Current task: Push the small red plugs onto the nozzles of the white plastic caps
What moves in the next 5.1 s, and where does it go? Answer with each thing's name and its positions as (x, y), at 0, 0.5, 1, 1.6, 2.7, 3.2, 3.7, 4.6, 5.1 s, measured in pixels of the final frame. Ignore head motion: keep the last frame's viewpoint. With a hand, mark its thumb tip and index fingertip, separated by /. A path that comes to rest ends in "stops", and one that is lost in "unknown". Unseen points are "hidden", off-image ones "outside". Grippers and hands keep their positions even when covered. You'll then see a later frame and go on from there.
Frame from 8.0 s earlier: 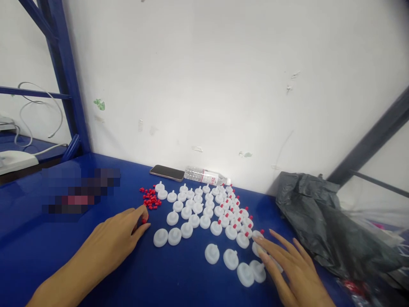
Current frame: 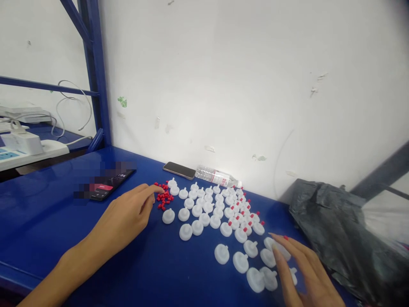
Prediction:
white plastic cap: hidden (200, 277) (274, 245) hidden hidden hidden hidden hidden hidden
white plastic cap: hidden hidden hidden hidden (209, 253) (289, 219) hidden hidden hidden
small red plug: hidden hidden hidden (158, 204) hidden (281, 206) hidden hidden hidden
left hand: (152, 196)/(162, 194) (196, 264)/(194, 276) (152, 192)/(139, 210) (154, 207)/(155, 210) unknown

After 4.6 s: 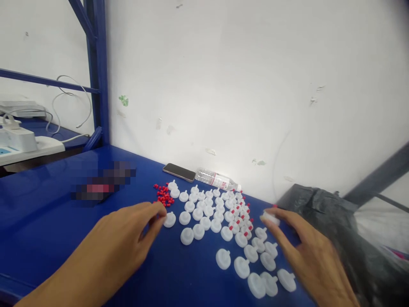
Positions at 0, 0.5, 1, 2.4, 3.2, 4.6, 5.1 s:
white plastic cap: (270, 218) (267, 214) (264, 211) hidden hidden hidden hidden
white plastic cap: hidden hidden hidden (262, 221) (261, 211) (266, 206) hidden

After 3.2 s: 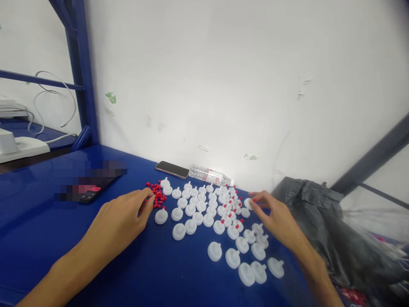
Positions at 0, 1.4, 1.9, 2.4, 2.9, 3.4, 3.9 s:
white plastic cap: hidden hidden hidden (246, 220) (228, 195) (218, 207) (205, 221)
right hand: (250, 202)/(249, 205) (253, 197)/(253, 197) (246, 211)/(244, 214) (242, 217)/(244, 221) (226, 194)/(224, 195) (213, 209)/(220, 201) (196, 224)/(203, 220)

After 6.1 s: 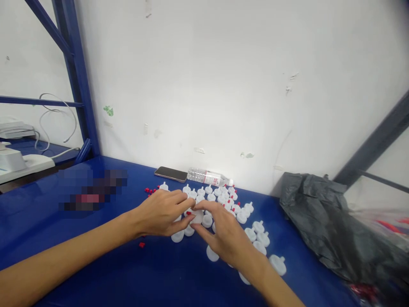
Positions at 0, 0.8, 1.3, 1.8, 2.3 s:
white plastic cap: (197, 217) (237, 194) (251, 187) hidden hidden
left hand: (191, 212)/(188, 213) (192, 198)/(181, 211) (172, 183)/(166, 188) (167, 190)/(167, 193) (175, 198)/(169, 195)
right hand: (194, 225)/(191, 206) (202, 217)/(188, 218) (254, 187)/(246, 184) (240, 198)/(236, 198) (231, 237)/(233, 229)

